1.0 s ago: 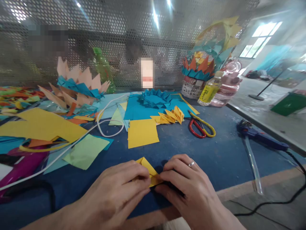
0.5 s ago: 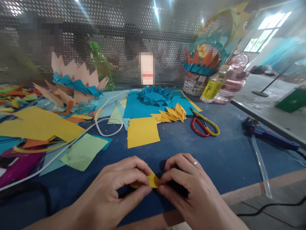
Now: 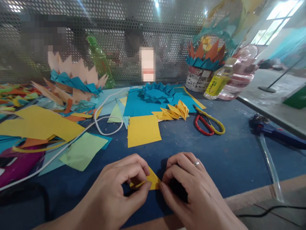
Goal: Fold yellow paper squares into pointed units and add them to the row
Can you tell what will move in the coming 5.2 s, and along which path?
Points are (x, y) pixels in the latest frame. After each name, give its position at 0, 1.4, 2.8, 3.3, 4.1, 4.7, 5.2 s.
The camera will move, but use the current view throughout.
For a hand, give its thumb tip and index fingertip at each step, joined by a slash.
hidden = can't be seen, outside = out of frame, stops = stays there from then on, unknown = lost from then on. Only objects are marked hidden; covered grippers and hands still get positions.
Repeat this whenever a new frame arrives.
folded yellow paper unit: (151, 180) (150, 180) (144, 174) (141, 179) (141, 184) (135, 203) (138, 189)
left hand: (157, 176)/(150, 194) (156, 176)/(154, 191) (142, 192)/(164, 185) unknown
right hand: (178, 180)/(177, 188) (176, 186)/(167, 184) (181, 184)/(171, 186) (180, 188)/(169, 187) (182, 188)/(169, 186) (192, 189)/(167, 173) (160, 199)/(163, 164)

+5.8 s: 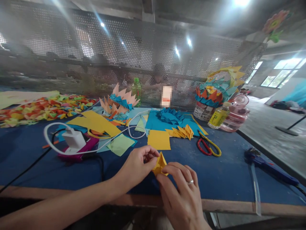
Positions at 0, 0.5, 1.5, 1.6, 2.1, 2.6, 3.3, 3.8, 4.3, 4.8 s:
folded yellow paper unit: (160, 165) (169, 171) (176, 170) (177, 171) (178, 169) (178, 170) (178, 170) (175, 169) stops
left hand: (169, 158)/(170, 158) (169, 171)/(184, 165) (180, 175)/(184, 180) (180, 176)/(184, 182) (183, 171)/(184, 178) (179, 167)/(178, 175) (179, 168)/(180, 171) (176, 166)/(184, 163) (173, 181)/(183, 182) (177, 181)/(186, 182)
right hand: (174, 176)/(167, 179) (191, 177)/(184, 182) (193, 179)/(191, 182) (194, 178)/(192, 183) (194, 178)/(193, 180) (194, 177)/(194, 180) (195, 178)/(194, 175) (196, 182)/(183, 167) (197, 182)/(183, 167) (197, 173)/(184, 163)

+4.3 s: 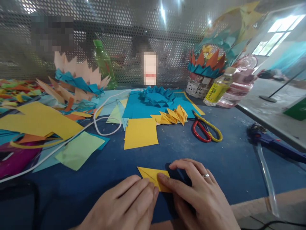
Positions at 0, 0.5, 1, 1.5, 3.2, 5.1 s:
folded yellow paper unit: (155, 179) (156, 180) (154, 178) (158, 184) (159, 184) (160, 188)
left hand: (153, 204)/(171, 195) (158, 209)/(174, 201) (161, 210)/(172, 202) (161, 213)/(171, 206) (160, 224)/(174, 218) outside
right hand: (190, 188)/(170, 173) (190, 180)/(170, 170) (176, 169)/(172, 170) (194, 196)/(171, 195) (180, 186)/(181, 192) (184, 178)/(177, 179)

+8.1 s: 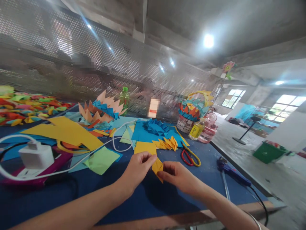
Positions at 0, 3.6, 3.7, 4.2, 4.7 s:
left hand: (169, 154)/(166, 160) (157, 154)/(158, 147) (157, 154)/(158, 147) (157, 151)/(158, 143) (159, 148)/(158, 141)
right hand: (166, 172)/(171, 180) outside (175, 227)/outside (176, 215)/(171, 222) (177, 212)/(170, 215)

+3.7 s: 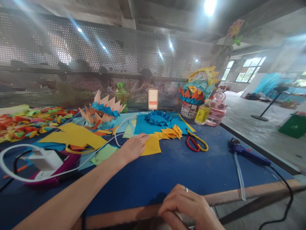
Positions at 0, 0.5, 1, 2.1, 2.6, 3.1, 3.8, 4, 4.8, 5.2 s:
yellow paper square: (151, 145) (150, 145) (150, 145) (164, 177) (167, 174) (168, 175) (168, 176) (168, 176) (165, 172) (166, 173)
left hand: (160, 145)/(161, 138) (160, 143)/(160, 135) (161, 140)/(159, 133) (173, 206)/(175, 178) (168, 170)/(159, 174) (164, 166)/(159, 175) (164, 165)/(159, 173) (165, 165)/(160, 173) (163, 182)/(177, 181) (158, 178)/(162, 189)
right hand: (176, 212)/(171, 222) (178, 201)/(172, 208) (179, 198)/(172, 201) (186, 182)/(183, 187) (186, 171)/(186, 161) (186, 173)/(186, 156) (188, 173)/(187, 155) (188, 172)/(186, 155) (181, 176)/(176, 181) (192, 180)/(186, 187)

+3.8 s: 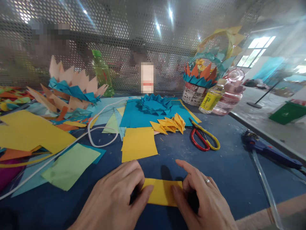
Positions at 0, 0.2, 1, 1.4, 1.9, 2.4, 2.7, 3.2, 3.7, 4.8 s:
yellow paper square: (162, 192) (161, 192) (157, 189) (158, 194) (157, 193) (156, 196) (153, 193) (144, 195) (148, 204) (147, 189)
left hand: (156, 179)/(147, 195) (156, 180)/(148, 195) (152, 217)/(175, 207) (142, 219)/(151, 222) (130, 223)/outside (137, 212)/(145, 224) (132, 196)/(133, 215) (130, 183)/(145, 192) outside outside
right hand: (191, 186)/(189, 162) (190, 185)/(188, 162) (182, 200)/(174, 207) (201, 213)/(190, 216) (220, 216)/(201, 221) (201, 196)/(188, 193) (182, 188)/(172, 183) (177, 187)/(171, 202) (185, 201)/(165, 216) (167, 209)/(169, 218)

